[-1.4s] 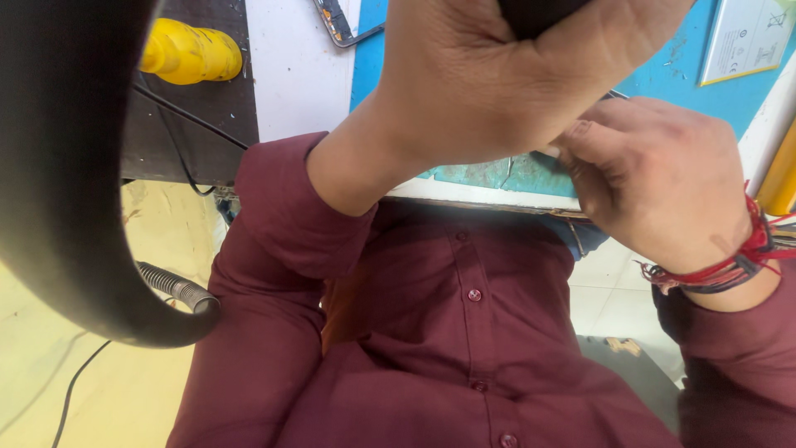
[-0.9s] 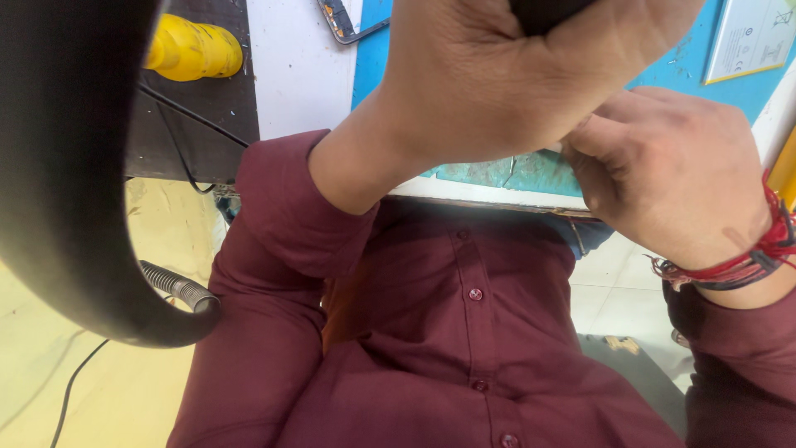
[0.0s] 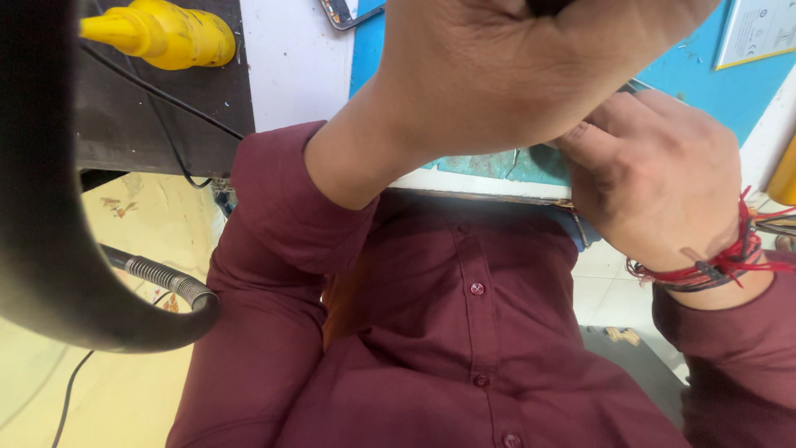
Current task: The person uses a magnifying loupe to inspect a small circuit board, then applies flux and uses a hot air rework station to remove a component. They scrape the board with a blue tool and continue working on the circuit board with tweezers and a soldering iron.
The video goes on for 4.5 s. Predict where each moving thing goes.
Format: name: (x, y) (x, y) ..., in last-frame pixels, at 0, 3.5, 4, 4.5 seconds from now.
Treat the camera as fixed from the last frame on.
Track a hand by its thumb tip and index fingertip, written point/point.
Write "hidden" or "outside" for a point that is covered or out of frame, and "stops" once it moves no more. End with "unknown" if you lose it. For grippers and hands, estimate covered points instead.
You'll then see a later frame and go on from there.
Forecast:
hot air gun with black hose: (547, 6) hidden hidden (61, 204)

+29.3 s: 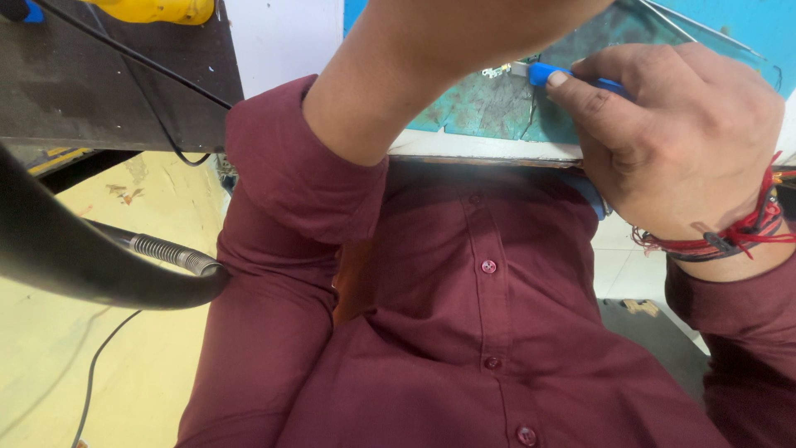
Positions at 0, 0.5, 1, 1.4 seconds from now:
hot air gun with black hose: hidden hidden (110, 424) outside
right hand: (602, 102)/(560, 90) (595, 101)/(562, 95) (594, 98)/(563, 93) (585, 92)/(561, 89)

